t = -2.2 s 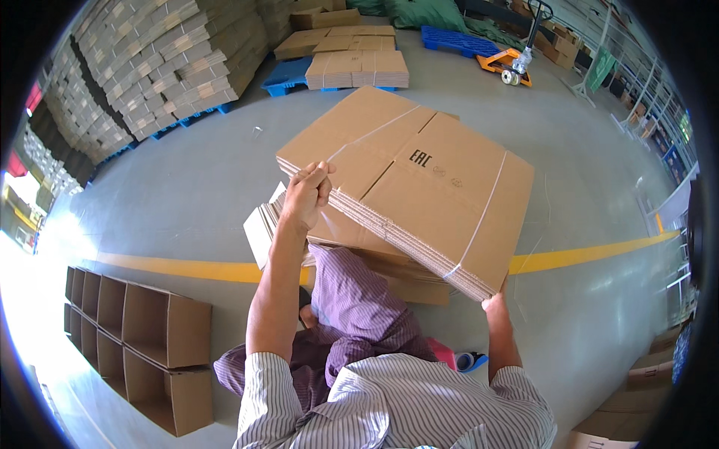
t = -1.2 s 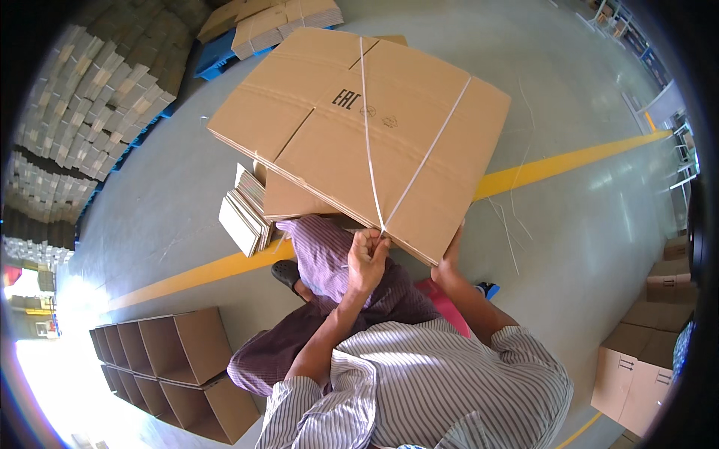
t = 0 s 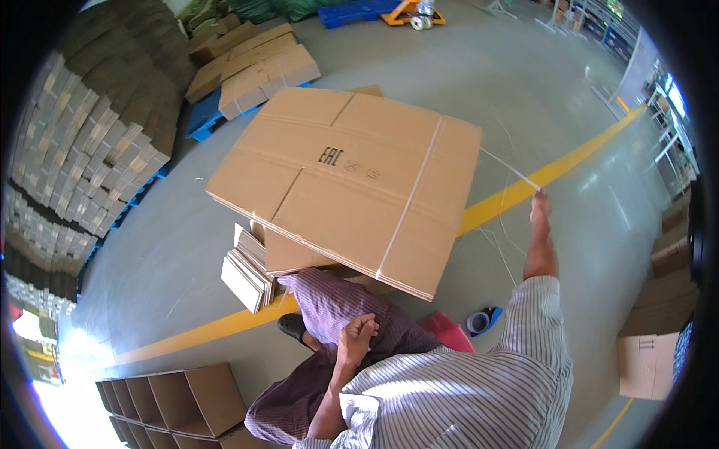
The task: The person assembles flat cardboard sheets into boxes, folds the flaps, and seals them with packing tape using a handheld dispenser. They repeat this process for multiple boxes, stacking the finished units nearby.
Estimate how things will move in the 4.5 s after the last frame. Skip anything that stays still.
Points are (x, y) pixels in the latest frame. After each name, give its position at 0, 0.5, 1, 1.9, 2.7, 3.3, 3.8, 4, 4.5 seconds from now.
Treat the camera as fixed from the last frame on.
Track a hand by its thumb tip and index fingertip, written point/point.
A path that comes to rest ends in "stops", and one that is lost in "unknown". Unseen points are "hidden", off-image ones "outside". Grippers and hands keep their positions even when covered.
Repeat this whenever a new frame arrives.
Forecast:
bundle of flat cardboard sheets: (348, 185) (348, 185) (338, 186) (307, 176) (323, 198) (329, 182) (350, 114) (365, 117) (361, 115)
white plastic strap: (515, 172) (500, 164) hidden hidden hidden hidden hidden hidden hidden
white plastic strap: (411, 196) (411, 196) (413, 198) (378, 190) (418, 182) (502, 158) (512, 108) (501, 97) (491, 92)
brown cardboard box with EAC mark: (348, 180) (348, 180) (337, 180) (306, 173) (321, 193) hidden hidden hidden hidden
left hand: (371, 322)/(373, 316) (357, 311)/(359, 305) (253, 239)/(255, 237) (219, 187)/(225, 188) (203, 263)/(208, 256) (145, 185)/(137, 186) (191, 124)/(187, 115) (251, 94)/(239, 76) (240, 79)/(235, 75)
right hand: (536, 185)/(534, 193) (515, 207)/(525, 204) (466, 224)/(449, 220) (483, 231)/(478, 230) (490, 171)/(473, 169) (574, 150)/(547, 145) (575, 135)/(526, 128) (564, 122)/(525, 122) (528, 96)/(502, 87)

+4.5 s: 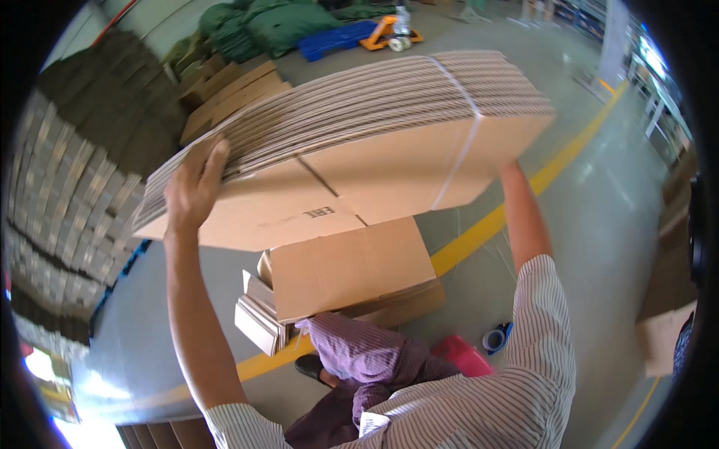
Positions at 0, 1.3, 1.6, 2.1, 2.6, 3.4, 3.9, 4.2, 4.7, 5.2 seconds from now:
bundle of flat cardboard sheets: (348, 163) (315, 192) (310, 182) (329, 169) stops
white plastic strap: (476, 121) (478, 102) (465, 79) (440, 146) (436, 157) (427, 152) (433, 159) (431, 160) (425, 159) (431, 162)
left hand: (222, 144)/(217, 137) (247, 128)/(228, 176) (249, 132)/(229, 163) (218, 96)/(213, 118) (211, 109)/(207, 124) (209, 114)/(209, 119) (210, 116)/(209, 120) (209, 117)/(208, 115) stops
right hand: (514, 109)/(486, 105) (536, 104)/(513, 94) (489, 85)/(472, 87) (505, 120)/(489, 116) (446, 185)/(449, 175) (446, 174)/(434, 171) (445, 171)/(450, 174) (442, 177)/(443, 176) (444, 172)/(447, 172) (446, 171)/(448, 170)

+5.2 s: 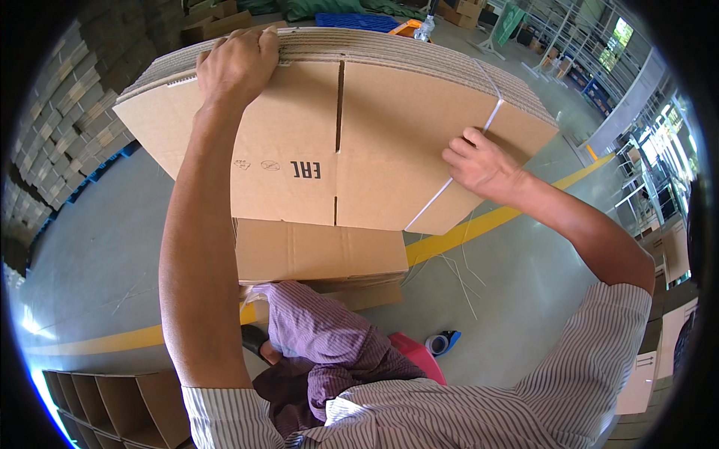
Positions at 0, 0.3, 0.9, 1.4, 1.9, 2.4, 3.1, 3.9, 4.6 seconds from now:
bundle of flat cardboard sheets: (339, 135) (338, 135) (334, 135) (336, 136) (336, 138) (335, 139) (329, 137) (325, 233) (319, 231)
white plastic strap: (470, 155) (467, 159) (474, 161) (474, 160) (475, 161) (563, 157) hidden hidden hidden
left hand: (265, 32)/(260, 31) (266, 31)/(263, 30) (262, 31)/(262, 30) (267, 30)/(252, 34) (265, 30)/(254, 30) (260, 38)/(255, 37) (240, 44)/(233, 54) (327, 310)/(315, 292) (300, 297)/(282, 285)
right hand: (465, 170)/(466, 169) (463, 177)/(463, 175) (464, 184)/(460, 183) (462, 180)/(462, 180) (467, 181)/(468, 180) (590, 71)/(588, 63) (451, 237)/(411, 237) (379, 268)/(357, 277) (425, 302)/(417, 305)

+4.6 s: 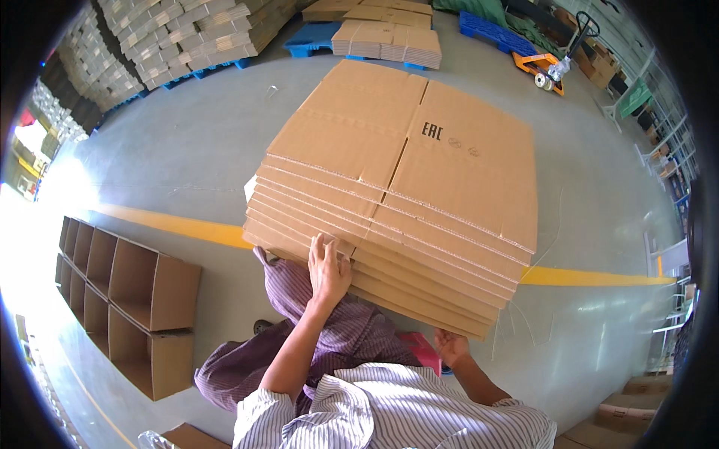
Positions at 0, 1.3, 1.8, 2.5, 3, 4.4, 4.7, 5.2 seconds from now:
bundle of flat cardboard sheets: (393, 208) (393, 202) (404, 195) (318, 186) stops
brown cardboard box with EAC mark: (413, 146) (407, 136) (419, 128) (411, 120) (340, 78) (217, 365) (214, 355) (204, 346)
left hand: (346, 259)/(335, 240) (337, 253)/(335, 250) (396, 277)/(386, 267) (375, 297)/(378, 285) (313, 296)/(285, 283) (245, 411)/(244, 408) (245, 403)/(244, 401) (236, 397)/(234, 393)
right hand: (451, 323)/(442, 323) (510, 294)/(500, 290) (528, 233)/(530, 235) (529, 167)/(527, 168) (472, 117)/(463, 109) (252, 274)/(251, 274) (251, 270)/(250, 267) (245, 261)/(244, 257)

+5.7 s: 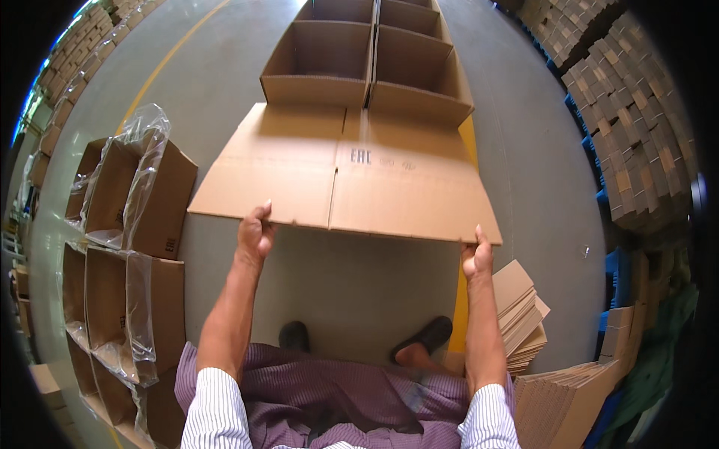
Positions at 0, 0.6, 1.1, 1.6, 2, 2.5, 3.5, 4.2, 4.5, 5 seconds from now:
brown cardboard box with EAC mark: (348, 171) (338, 205) (323, 308) (292, 285) (306, 263) (308, 263) (315, 286) (309, 348) (314, 321) (308, 296)
left hand: (264, 204)/(270, 199) (259, 218)/(260, 218) (249, 295)/(249, 293) (319, 308)/(319, 291) (345, 397)/(348, 389) (345, 429)/(344, 422) (350, 444)/(351, 437) (338, 402)/(309, 350) (364, 385)/(329, 338) (338, 390)/(297, 344)
right hand: (479, 225)/(477, 220) (451, 252)/(448, 251) (414, 349)/(445, 332) (384, 332)/(385, 305) (392, 367)/(402, 359) (382, 349)/(379, 355) (406, 317)/(396, 310) (370, 403)/(359, 418) (377, 395)/(381, 393) (323, 337)/(336, 305)

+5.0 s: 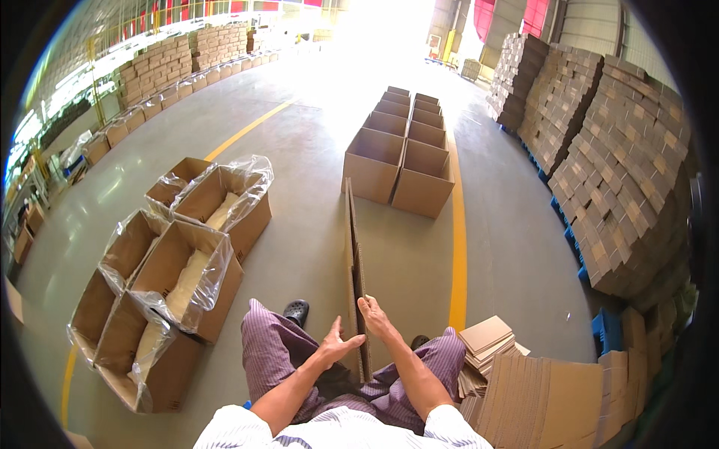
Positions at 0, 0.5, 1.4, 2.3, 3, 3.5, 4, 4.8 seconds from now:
brown cardboard box with EAC mark: (356, 275) (381, 295) (364, 293) (379, 315) (377, 318) (372, 318) (376, 318) (378, 314)
left hand: (363, 338)/(335, 318) (319, 348)/(315, 322) (296, 296)/(294, 278) (324, 297)/(317, 278) (325, 315)/(319, 285) (337, 344)/(344, 327) (350, 354)/(353, 342) (354, 304)/(353, 297)
right hand: (361, 298)/(366, 295) (442, 286)/(463, 265) (436, 315)/(440, 293) (449, 328)/(447, 312) (384, 354)/(387, 331) (369, 349)/(373, 323) (360, 358)/(352, 337) (412, 265)/(420, 264)

